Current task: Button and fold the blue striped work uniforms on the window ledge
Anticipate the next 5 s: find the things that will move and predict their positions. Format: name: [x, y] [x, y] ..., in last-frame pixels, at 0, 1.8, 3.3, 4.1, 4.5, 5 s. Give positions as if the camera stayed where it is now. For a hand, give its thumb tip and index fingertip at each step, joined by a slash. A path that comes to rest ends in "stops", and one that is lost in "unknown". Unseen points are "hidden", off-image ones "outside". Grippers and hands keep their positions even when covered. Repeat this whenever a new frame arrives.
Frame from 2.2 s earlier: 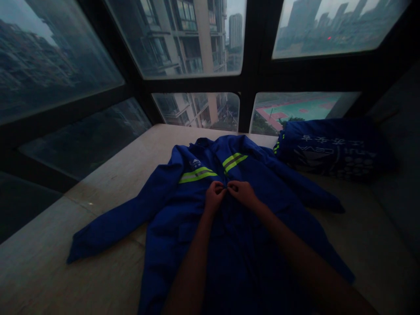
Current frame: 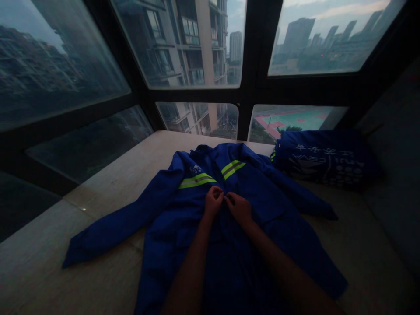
left hand: [224, 194]/[221, 192] [223, 192]/[222, 188] [217, 190]/[219, 181] [212, 205]/[211, 204] [210, 182]/[211, 183] [207, 180]/[202, 180]
right hand: [226, 198]/[226, 198] [227, 192]/[226, 195] [239, 265]/[236, 239] [247, 287]/[248, 290] [218, 183]/[213, 183] [222, 178]/[225, 176]

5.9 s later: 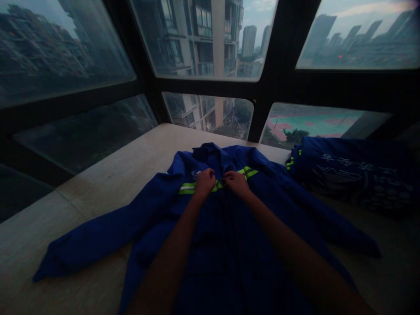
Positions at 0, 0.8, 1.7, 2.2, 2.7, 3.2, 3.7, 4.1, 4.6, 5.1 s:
left hand: [214, 176]/[216, 173] [222, 184]/[224, 184] [222, 186]/[225, 185] [221, 183]/[222, 182] stops
right hand: [227, 179]/[223, 177] [229, 184]/[227, 181] [228, 188]/[226, 184] [224, 185]/[221, 186] [225, 187]/[221, 185] [225, 189]/[221, 184] [224, 187]/[223, 185] [223, 185]/[225, 186] [224, 187]/[225, 188] [224, 184]/[224, 185]

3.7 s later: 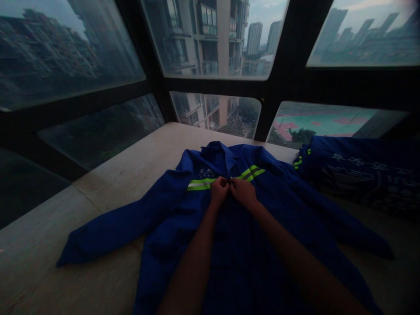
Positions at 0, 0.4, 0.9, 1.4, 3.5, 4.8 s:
left hand: [228, 184]/[228, 182] [228, 184]/[228, 182] [227, 183]/[228, 181] [227, 183]/[229, 179] [223, 177]/[223, 175] [209, 154]/[204, 153]

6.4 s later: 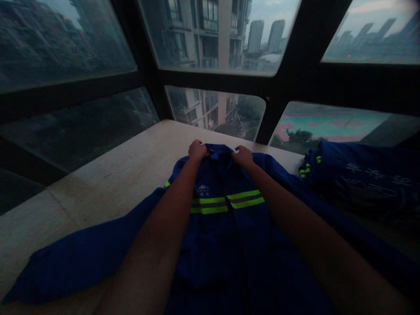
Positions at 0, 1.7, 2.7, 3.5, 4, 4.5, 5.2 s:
blue work jacket with reflective stripes: [235, 233] [232, 233] [231, 239] [232, 229] [227, 220] [229, 220] [229, 233]
left hand: [207, 149]/[207, 145] [201, 168]/[198, 161] [216, 256]/[217, 231] [216, 222]/[216, 208] [236, 176]/[234, 169] [242, 189]/[238, 177] [195, 286]/[194, 256]
right hand: [233, 155]/[235, 150] [228, 177]/[227, 185] [237, 235]/[229, 217] [239, 254]/[231, 236] stops

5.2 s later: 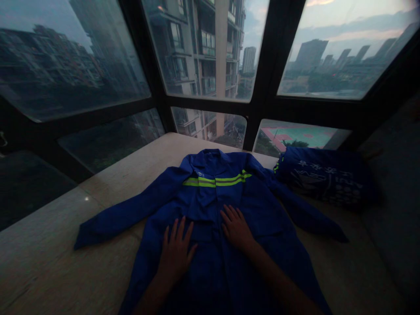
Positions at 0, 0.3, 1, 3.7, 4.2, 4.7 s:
blue work jacket with reflective stripes: [218, 210] [218, 211] [213, 193] [194, 68] [206, 183] [208, 192]
left hand: [194, 243]/[194, 224] [171, 257]/[175, 242] [181, 217]/[180, 206] unknown
right hand: [224, 225]/[220, 212] [238, 246]/[229, 233] [216, 222]/[213, 207] outside [281, 211]/[275, 205] [290, 253]/[281, 239]

